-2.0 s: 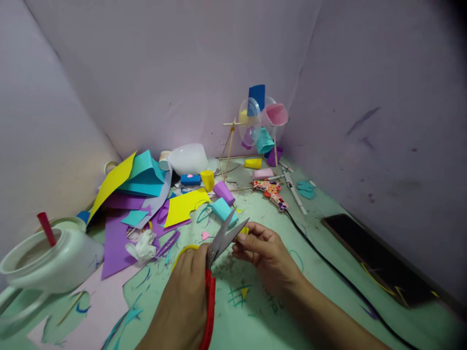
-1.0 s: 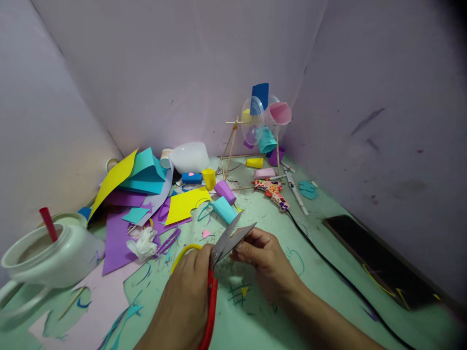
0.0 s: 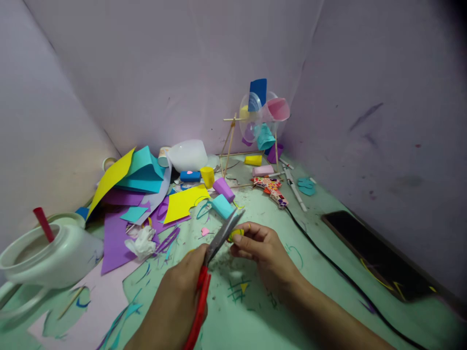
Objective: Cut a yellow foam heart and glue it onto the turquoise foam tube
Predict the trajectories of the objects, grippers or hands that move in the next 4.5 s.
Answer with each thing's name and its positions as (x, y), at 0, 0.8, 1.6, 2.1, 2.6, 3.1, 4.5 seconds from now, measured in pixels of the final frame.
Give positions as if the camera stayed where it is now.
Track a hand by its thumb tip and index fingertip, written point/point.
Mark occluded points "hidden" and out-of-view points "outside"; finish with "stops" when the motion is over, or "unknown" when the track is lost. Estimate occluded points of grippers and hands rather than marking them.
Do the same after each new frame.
scissors with red and yellow handles: (207, 261) (202, 253) (206, 256) (179, 253) (183, 250) (181, 247) (189, 251)
small yellow foam cutout: (236, 234) (238, 231) (242, 229) (226, 243) (212, 262) (208, 262) (216, 267)
left hand: (205, 268)/(217, 251) (205, 262)/(209, 239) (205, 262)/(211, 243) (202, 252)/(194, 240) (208, 257)/(196, 242) (204, 256)/(195, 240) (210, 256)/(203, 243)
right hand: (231, 237)/(233, 237) (232, 233)/(235, 235) (237, 229)/(239, 228) (227, 241)/(231, 237) (214, 266)/(219, 258) (219, 270)/(215, 257) (214, 269)/(219, 264)

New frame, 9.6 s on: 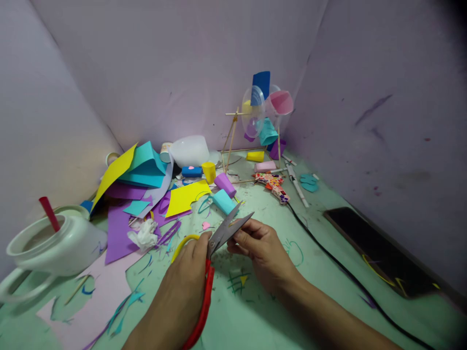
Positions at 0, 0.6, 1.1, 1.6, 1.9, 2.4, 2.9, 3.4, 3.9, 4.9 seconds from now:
scissors with red and yellow handles: (209, 250) (208, 251) (208, 252) (208, 253) (207, 253) (208, 255) (207, 257) (206, 257) (204, 253) (199, 246)
left hand: (201, 264)/(214, 234) (200, 265)/(214, 234) (200, 263)/(214, 237) (202, 263)/(216, 238) (199, 263)/(213, 239) (202, 263)/(214, 242) stops
right hand: (230, 233)/(227, 231) (231, 235)/(229, 234) (233, 233)/(229, 231) (233, 234)/(230, 231) (235, 232)/(231, 231) (237, 233)/(233, 232) (239, 234)/(234, 235) (239, 233)/(238, 232) (239, 230)/(241, 229) (237, 228)/(240, 221)

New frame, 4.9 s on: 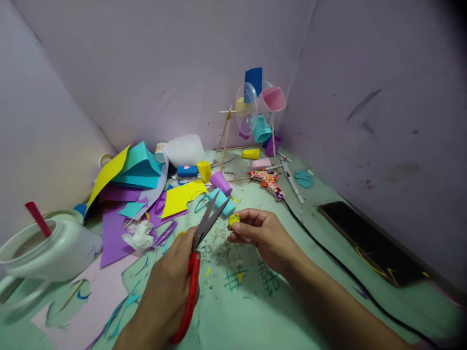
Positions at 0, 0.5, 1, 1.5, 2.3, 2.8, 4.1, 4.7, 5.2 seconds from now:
scissors with red and yellow handles: (195, 246) (207, 249) (207, 249) (206, 251) (204, 252) stops
left hand: (196, 255)/(205, 228) (205, 266)/(210, 232) (203, 267)/(210, 232) (198, 265)/(210, 235) (195, 263)/(210, 235) (196, 263)/(211, 236) (192, 261)/(205, 241) stops
right hand: (231, 226)/(235, 220) (224, 233)/(224, 231) (225, 232)/(224, 229) (223, 235)/(222, 231) (225, 235)/(225, 232) (227, 233)/(225, 231) (231, 230)/(230, 225) stops

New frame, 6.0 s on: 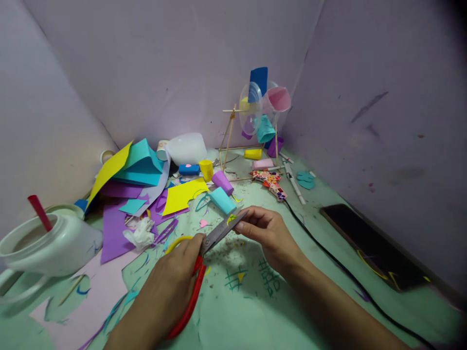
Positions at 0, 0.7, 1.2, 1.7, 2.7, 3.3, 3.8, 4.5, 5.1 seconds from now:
scissors with red and yellow handles: (202, 250) (191, 242) (181, 242) (200, 246) (205, 248) stops
small yellow foam cutout: (232, 220) (239, 215) (212, 251) (234, 223) (230, 225) (228, 227) (228, 228) (230, 225) (231, 226)
left hand: (197, 260)/(210, 240) (196, 248)/(200, 233) (205, 246)/(197, 234) (195, 258)/(203, 229) (191, 258)/(205, 230) (193, 260)/(208, 234) (191, 262)/(206, 233) stops
right hand: (233, 227)/(234, 223) (237, 218)/(244, 215) (209, 258)/(215, 255) (233, 220)/(237, 219) (232, 233)/(226, 229) (228, 237)/(222, 229) (227, 238)/(222, 232) (232, 232)/(229, 231) (231, 232)/(227, 229)

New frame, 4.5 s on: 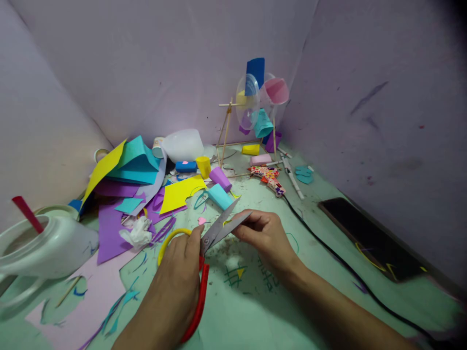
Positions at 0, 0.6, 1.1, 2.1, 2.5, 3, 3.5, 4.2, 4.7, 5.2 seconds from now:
scissors with red and yellow handles: (203, 248) (203, 248) (204, 248) (204, 250) (204, 250) (204, 249) (203, 250) (202, 249) (199, 248) (192, 244)

